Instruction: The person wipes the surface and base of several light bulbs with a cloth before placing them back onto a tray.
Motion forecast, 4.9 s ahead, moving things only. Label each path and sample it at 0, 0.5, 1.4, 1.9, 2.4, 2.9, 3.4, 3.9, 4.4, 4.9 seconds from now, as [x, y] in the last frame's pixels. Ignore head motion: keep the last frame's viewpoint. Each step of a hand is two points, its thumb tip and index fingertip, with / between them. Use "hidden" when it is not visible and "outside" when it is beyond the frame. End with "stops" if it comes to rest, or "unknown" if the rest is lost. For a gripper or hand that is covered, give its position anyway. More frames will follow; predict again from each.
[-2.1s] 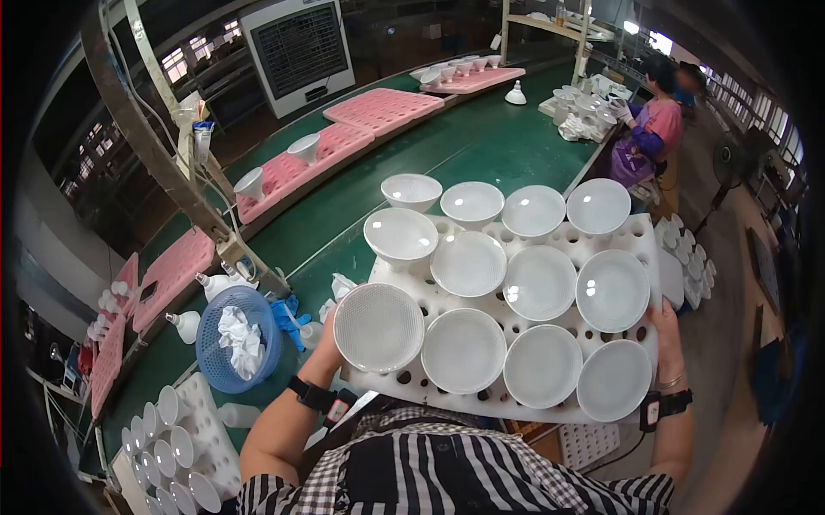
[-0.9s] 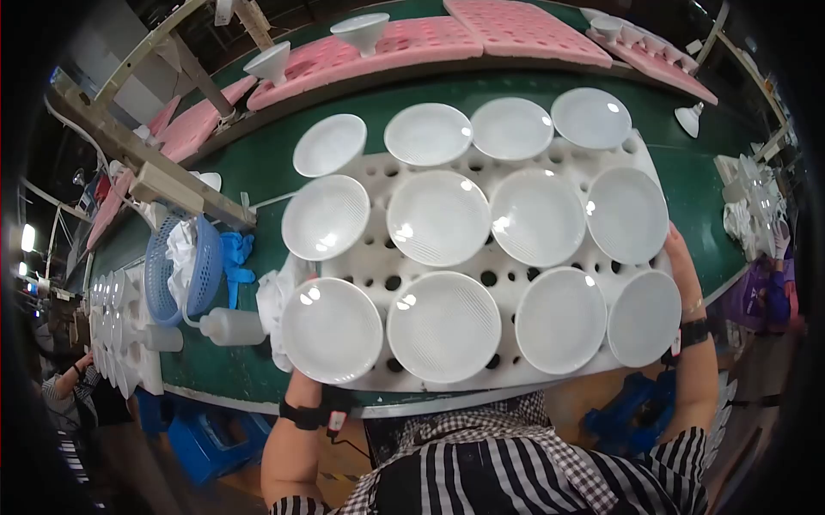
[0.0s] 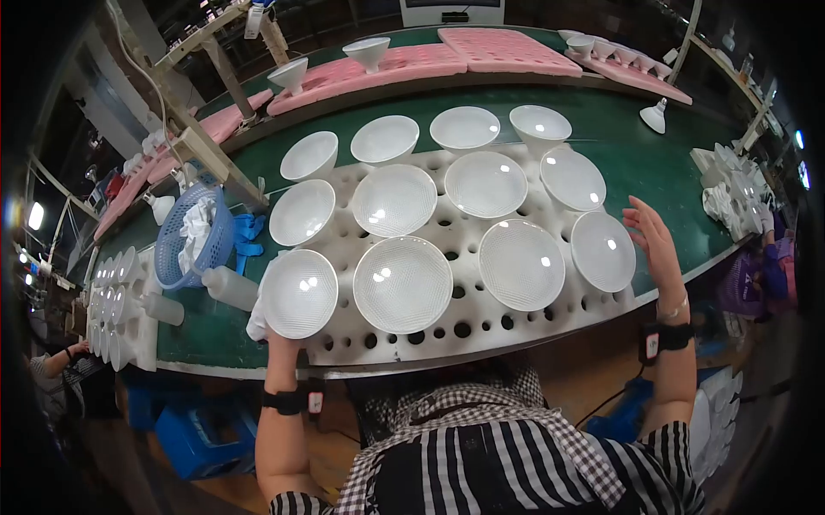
white perforated foam tray: [454, 245] [454, 245] [454, 245] [454, 245] [454, 245] [454, 245] [454, 245] [449, 241] [509, 233] [515, 236]
white reflector light bulb: [299, 294] [306, 286] [329, 144] [344, 157] [344, 157] [344, 157] [344, 157] [344, 157] [407, 144] [412, 149]
white reflector light bulb: [603, 251] [598, 241] [531, 128] [532, 134] [532, 134] [532, 134] [532, 134] [532, 134] [575, 131] [575, 132]
white reflector light bulb: [521, 264] [521, 264] [521, 264] [517, 262] [529, 169] [435, 139] [438, 138] [438, 138] [497, 130] [501, 132]
white reflector light bulb: [402, 285] [402, 285] [402, 285] [404, 281] [373, 295] [297, 327] [245, 179] [273, 335] [376, 337] [424, 334]
left hand: [275, 293]/[289, 278] [326, 332]/[306, 259] [349, 168]/[331, 116] [437, 344]/[438, 260] [404, 349]/[395, 263] [324, 380]/[288, 299] [230, 193]/[206, 141] [228, 343]/[258, 308] [333, 356]/[349, 300] [414, 378]/[411, 297]
right hand: [635, 217]/[630, 202] [581, 289]/[589, 208] [524, 160]/[526, 103] [504, 328]/[504, 238] [510, 225]/[510, 99] [457, 169]/[456, 112] [603, 274]/[638, 237] [615, 264]/[617, 251] [646, 249]/[649, 235] [440, 381]/[421, 316]

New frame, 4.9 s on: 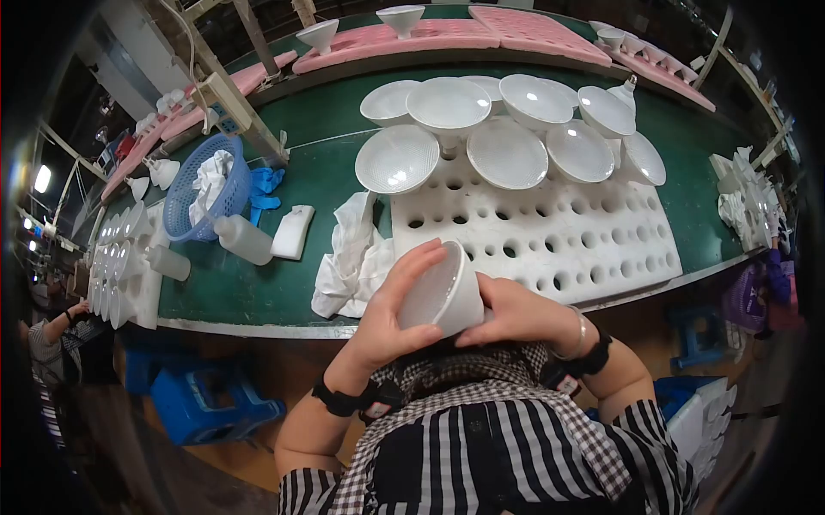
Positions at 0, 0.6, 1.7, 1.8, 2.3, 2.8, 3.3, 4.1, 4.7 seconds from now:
white reflector light bulb: [445, 292] [438, 277] [429, 247] [440, 258] [435, 241] [443, 242] [443, 238] [450, 239] [439, 239]
crumpled white cloth: [351, 260] [351, 260] [355, 235] [387, 212] [336, 238] [336, 238] [336, 238] [336, 238] [354, 237]
left hand: [438, 331]/[438, 249] [385, 265]/[390, 235] [356, 233]/[347, 207] [432, 271]/[452, 232] [361, 247]/[350, 217] [430, 262]/[418, 225] [437, 241]/[423, 217] [436, 229]/[432, 208] [354, 256]/[351, 225]
right hand: [461, 340]/[445, 272] [444, 315]/[442, 263] [440, 291]/[445, 286] [436, 297]/[443, 292] [446, 269]/[441, 277] [468, 285]/[465, 230] [471, 274]/[459, 229] [469, 288]/[455, 238] [464, 277]/[469, 222]

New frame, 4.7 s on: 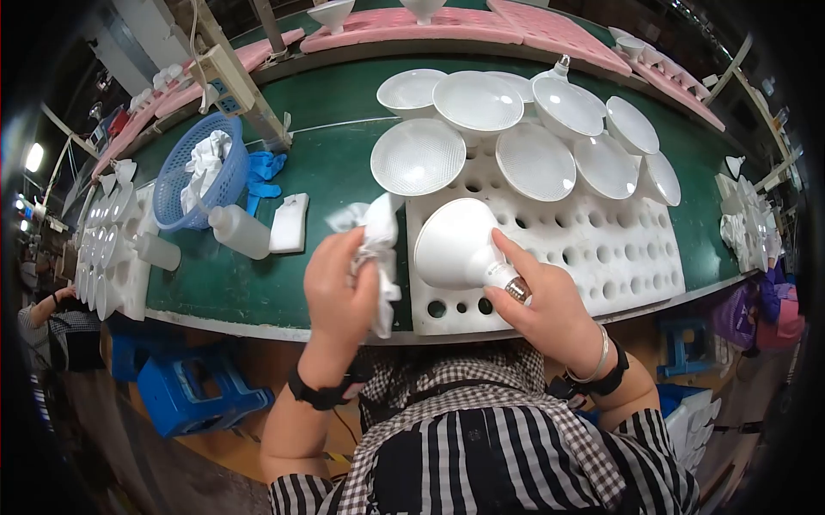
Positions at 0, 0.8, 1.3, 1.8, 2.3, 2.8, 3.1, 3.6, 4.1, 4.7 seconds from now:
white reflector light bulb: [460, 247] [465, 256] [446, 267] [439, 259] [437, 246] [446, 251] [448, 247] [458, 247] [459, 279] [440, 271]
crumpled white cloth: [374, 245] [398, 221] [361, 276] stops
small folded white wiping pad: [289, 224] [289, 224] [289, 224] [300, 227] [432, 253] [417, 227] [430, 233] [442, 224] [429, 248] [438, 309]
left hand: [370, 262]/[368, 229] [466, 274]/[493, 241] [322, 241]/[316, 207] [297, 252]/[304, 223] [428, 308]/[445, 262] [414, 259]/[428, 222] [428, 268]/[444, 235] [434, 264]/[450, 228] [421, 285]/[427, 251] [429, 339]/[448, 325]
right hand: [491, 295]/[498, 234] [494, 282]/[481, 264] [490, 274]/[479, 251] [475, 254]/[471, 234] [466, 253]/[463, 244] [480, 264]/[479, 252] [484, 259]/[482, 249] [486, 293]/[482, 254] [489, 251]/[505, 259] [460, 241]/[474, 238]

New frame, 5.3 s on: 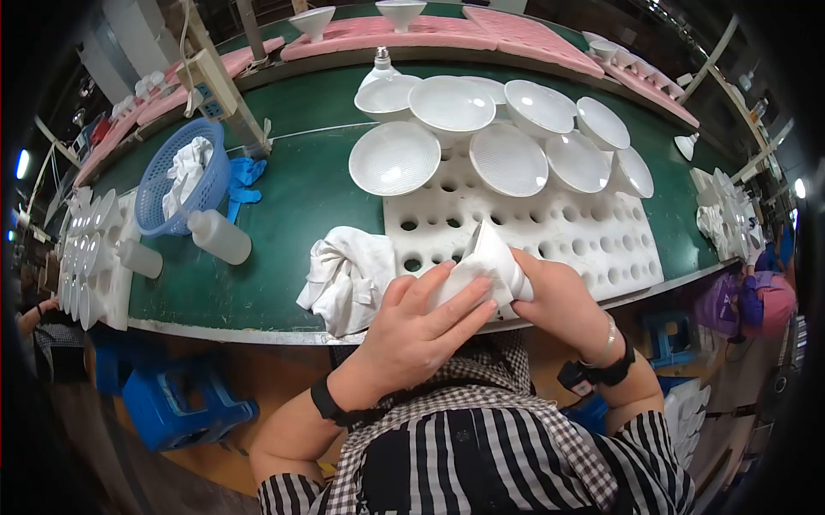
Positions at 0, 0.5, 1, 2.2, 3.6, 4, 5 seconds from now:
white reflector light bulb: [492, 270] [461, 305] [473, 263] [468, 235] [469, 258] [456, 242] [461, 230]
small folded white wiping pad: [473, 272] [449, 245] [463, 232] [417, 267] [461, 214] [442, 210] [385, 226]
left hand: [451, 325]/[488, 304] [434, 243]/[450, 233] [447, 283]/[456, 239] [413, 297]/[432, 266] [451, 253]/[466, 226] [436, 250]/[446, 222] [381, 261]/[380, 227]
right hand: [511, 301]/[504, 252] [471, 333]/[468, 271] [469, 313]/[475, 309] [523, 233]/[507, 237] [516, 265]/[527, 254] [485, 241]/[487, 216] [504, 237]/[509, 223]

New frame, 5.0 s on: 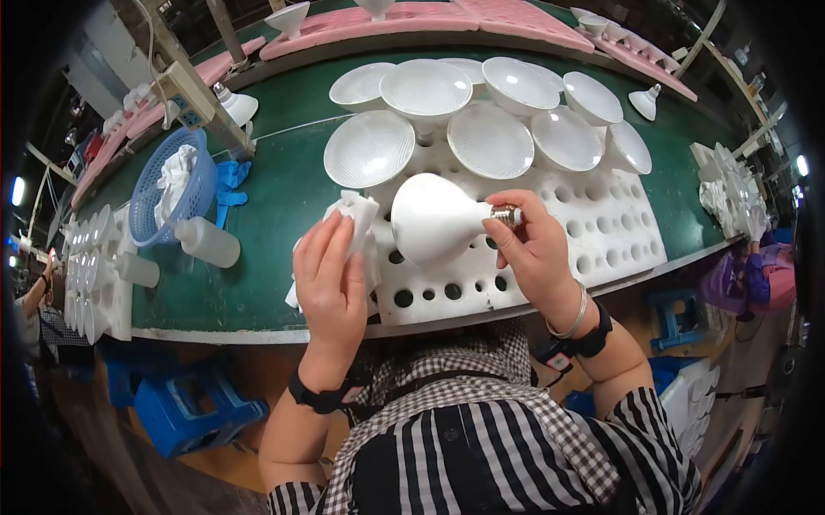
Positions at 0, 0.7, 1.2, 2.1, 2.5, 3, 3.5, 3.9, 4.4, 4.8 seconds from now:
white reflector light bulb: [437, 219] [433, 238] [435, 228] [428, 238] [433, 232] [435, 230] [418, 262] [413, 255] [417, 245] [424, 237]
small folded white wiping pad: [353, 221] [421, 238] [390, 224] [364, 220] [368, 210] [396, 242] [417, 209] [401, 260] [412, 246] [422, 230]
left hand: [357, 256]/[351, 223] [410, 277]/[425, 252] [387, 266]/[388, 231] [376, 266]/[378, 233] [355, 235]/[352, 206] [392, 279]/[402, 251] [394, 227]/[407, 204] [391, 301]/[406, 282] [401, 276]/[414, 250] [406, 263]/[422, 233]
right hand: [484, 224]/[490, 208] [471, 256]/[477, 227] [480, 243]/[482, 223] [474, 230]/[480, 212] [483, 226]/[487, 213] [478, 247]/[469, 205] [456, 270]/[444, 241] [451, 245]/[447, 236] [453, 240]/[463, 234] [455, 238]/[468, 234]

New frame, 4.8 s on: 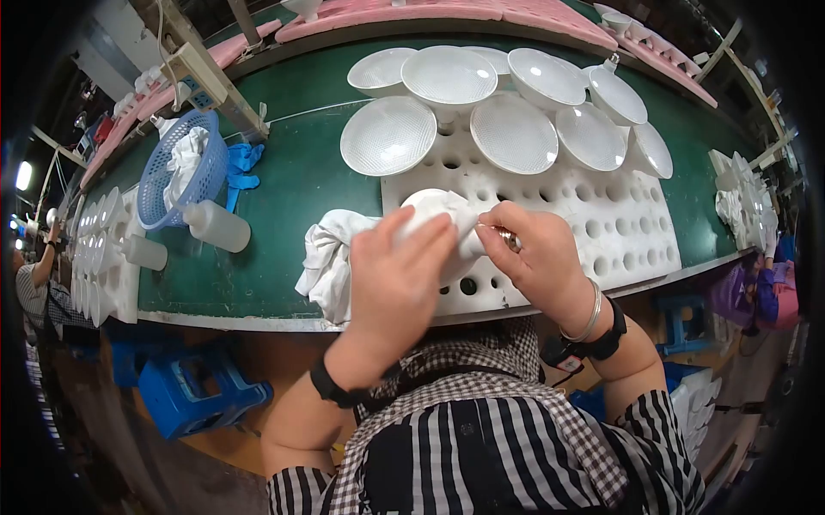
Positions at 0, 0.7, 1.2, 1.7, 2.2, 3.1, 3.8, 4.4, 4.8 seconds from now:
white reflector light bulb: [443, 230] [447, 229] [454, 218] [455, 226] [448, 257] [439, 248] [436, 235] [433, 229] [429, 227]
small folded white wiping pad: [442, 223] [455, 264] [416, 211] [394, 186] [435, 193] [420, 192] [424, 309] [407, 215] [417, 216]
left hand: [424, 256]/[442, 226] [450, 305]/[470, 285] [407, 247]/[413, 214] [385, 221]/[393, 188] [406, 214]/[424, 192] [389, 202]/[406, 184] [411, 340]/[428, 326] [393, 245]/[401, 216] [402, 265]/[423, 232]
right hand: [476, 233]/[490, 230] [499, 222]/[503, 222] [505, 247]/[503, 212] [509, 232]/[519, 213] [496, 272]/[491, 233] [488, 241]/[480, 216] [488, 232]/[483, 218] [476, 253]/[475, 231] [464, 265]/[467, 239]

